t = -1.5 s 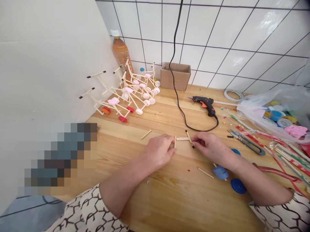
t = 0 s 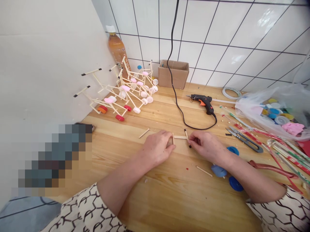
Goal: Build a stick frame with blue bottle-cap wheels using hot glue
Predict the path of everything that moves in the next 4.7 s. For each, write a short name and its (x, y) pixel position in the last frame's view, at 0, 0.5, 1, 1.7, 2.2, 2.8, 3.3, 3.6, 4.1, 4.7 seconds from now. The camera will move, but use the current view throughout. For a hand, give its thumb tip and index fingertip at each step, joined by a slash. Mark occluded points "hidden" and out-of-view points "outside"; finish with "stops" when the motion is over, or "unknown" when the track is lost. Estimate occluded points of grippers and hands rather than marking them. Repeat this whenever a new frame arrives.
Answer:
right hand: (190, 141)/(191, 145) (192, 139)/(190, 142) (192, 141)/(187, 143) (192, 142)/(188, 144) (193, 141)/(188, 143) (189, 140)/(183, 140) (188, 141)/(183, 142) (188, 141)/(183, 143) (188, 142)/(183, 145) (190, 141)/(183, 140)

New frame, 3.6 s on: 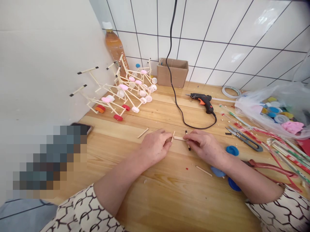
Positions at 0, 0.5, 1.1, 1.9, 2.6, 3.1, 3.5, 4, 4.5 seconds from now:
right hand: (188, 141)/(182, 143) (187, 141)/(182, 144) (189, 141)/(183, 140) (189, 142)/(182, 142) (196, 138)/(192, 140) (192, 143)/(189, 147) stops

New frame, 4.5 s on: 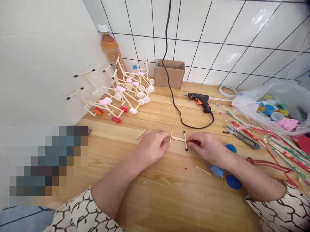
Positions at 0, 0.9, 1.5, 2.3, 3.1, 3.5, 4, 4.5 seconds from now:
T-shaped stick frame with black tips: (183, 140) (182, 140) (187, 135) stops
short plain wooden stick: (170, 137) (170, 139) (180, 144) (184, 150) (189, 148) stops
left hand: (167, 143)/(170, 139) (167, 138)/(175, 135) (180, 142)/(183, 146) (177, 147)/(178, 150) (183, 145)/(184, 148) (184, 144)/(185, 148) (183, 145)/(184, 152) (183, 145)/(184, 152)
right hand: (190, 142)/(187, 147) (187, 148)/(190, 149) (196, 136)/(195, 139) (193, 144)/(191, 147) (195, 132)/(193, 135) (194, 132)/(193, 135) (194, 132)/(192, 137) (193, 132)/(190, 138)

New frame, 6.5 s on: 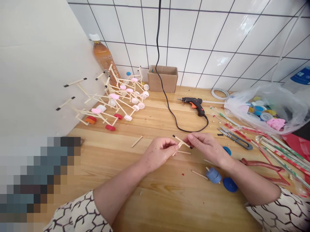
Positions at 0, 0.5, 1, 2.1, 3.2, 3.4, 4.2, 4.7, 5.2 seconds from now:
T-shaped stick frame with black tips: (181, 144) (182, 144) (182, 146) (183, 144) (185, 148) (186, 148) (184, 148) (185, 148) (182, 144)
left hand: (181, 147)/(180, 153) (182, 144)/(182, 153) (182, 149)/(182, 154) (180, 148)/(181, 153) (180, 153)/(182, 158) (179, 152)/(182, 157) (179, 152)/(181, 157) (178, 156)/(182, 161) (180, 148)/(180, 154)
right hand: (187, 136)/(188, 147) (184, 140)/(188, 152) (182, 146)/(184, 155) (183, 143)/(186, 153) (184, 147)/(188, 154) (185, 146)/(187, 153) (185, 146)/(188, 155) (184, 147)/(189, 157) (189, 136)/(189, 150)

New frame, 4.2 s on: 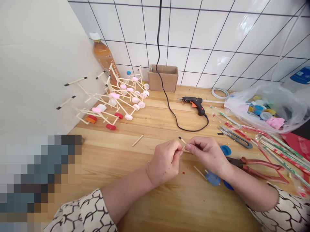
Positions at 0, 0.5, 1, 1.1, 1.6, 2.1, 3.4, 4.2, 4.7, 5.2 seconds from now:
T-shaped stick frame with black tips: (185, 146) (185, 147) (183, 143) (183, 143) (184, 140) (185, 144) (185, 137) stops
left hand: (180, 151)/(182, 155) (179, 155)/(182, 159) (180, 147)/(181, 152) (181, 147)/(181, 152) (179, 142)/(183, 150) (182, 146)/(180, 154) stops
right hand: (185, 144)/(189, 154) (185, 146)/(189, 156) (190, 135)/(189, 149) (186, 138)/(190, 150) (187, 139)/(187, 145) (188, 137)/(187, 142) (193, 138)/(189, 139) (191, 148)/(190, 152) (191, 148)/(191, 152) (193, 147)/(192, 150)

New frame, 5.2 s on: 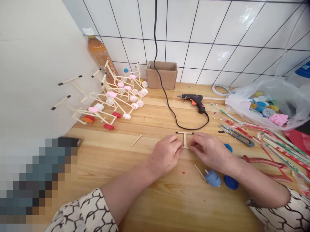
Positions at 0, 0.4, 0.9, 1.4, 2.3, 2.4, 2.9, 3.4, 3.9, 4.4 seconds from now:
black hot glue gun: (195, 100) (195, 100) (195, 100) (195, 100) (195, 100) (195, 100) (195, 99) (211, 84) (236, 60) (263, 73)
left hand: (181, 147)/(184, 149) (179, 147)/(180, 149) (176, 148)/(178, 149) stops
right hand: (193, 146)/(192, 149) (200, 143)/(199, 145) (199, 147)/(198, 150) (195, 147)/(194, 151) (210, 123)/(210, 125) (209, 114)/(209, 117) (196, 108)/(201, 109) unknown

